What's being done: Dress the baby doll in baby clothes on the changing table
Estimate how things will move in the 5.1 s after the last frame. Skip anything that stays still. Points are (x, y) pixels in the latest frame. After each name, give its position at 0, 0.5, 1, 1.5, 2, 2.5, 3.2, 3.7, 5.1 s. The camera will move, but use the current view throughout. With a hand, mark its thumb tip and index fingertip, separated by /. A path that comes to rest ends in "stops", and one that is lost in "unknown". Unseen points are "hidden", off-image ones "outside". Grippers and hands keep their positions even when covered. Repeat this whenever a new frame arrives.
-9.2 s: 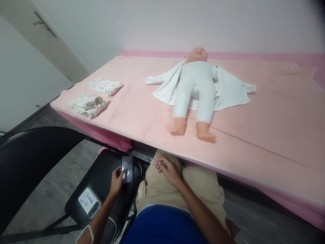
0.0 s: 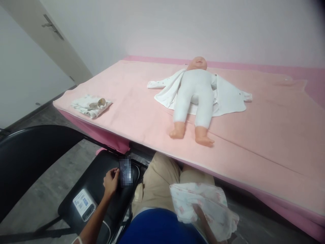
dark smartphone: (126, 172) (126, 168) (155, 170) (173, 182) (173, 183) (171, 182) stops
white baby garment with pink print: hidden (208, 202) (206, 198) (211, 195) stops
left hand: (118, 169)/(117, 170) (133, 172)/(121, 167) (163, 182)/(148, 164) (161, 181)/(164, 168) (161, 182)/(165, 169) (158, 182)/(163, 169) (161, 183)/(161, 169) (162, 183)/(161, 169) (160, 179)/(161, 168)

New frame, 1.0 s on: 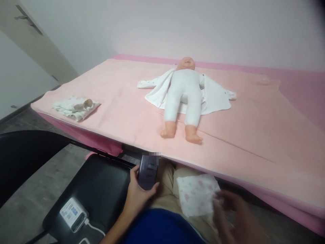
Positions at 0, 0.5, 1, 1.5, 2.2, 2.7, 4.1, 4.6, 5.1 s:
dark smartphone: (148, 172) (166, 182) stops
left hand: (157, 183)/(141, 166) (154, 183)/(157, 169) stops
right hand: (211, 203)/(214, 191) (164, 194)/(172, 168) (168, 193)/(172, 169) (166, 200)/(171, 169) (167, 199)/(169, 170) (162, 193)/(168, 169) (167, 200)/(168, 170) (168, 187)/(170, 168) (165, 192)/(169, 168)

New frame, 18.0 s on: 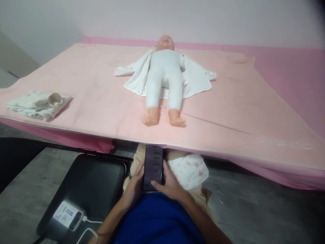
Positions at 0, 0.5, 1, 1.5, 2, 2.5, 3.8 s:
right hand: (151, 181)/(155, 158) (155, 178)/(157, 156) (159, 175)/(156, 156) (159, 174)/(155, 157) (160, 171)/(156, 157) (158, 172)/(156, 158) (159, 176)/(157, 158)

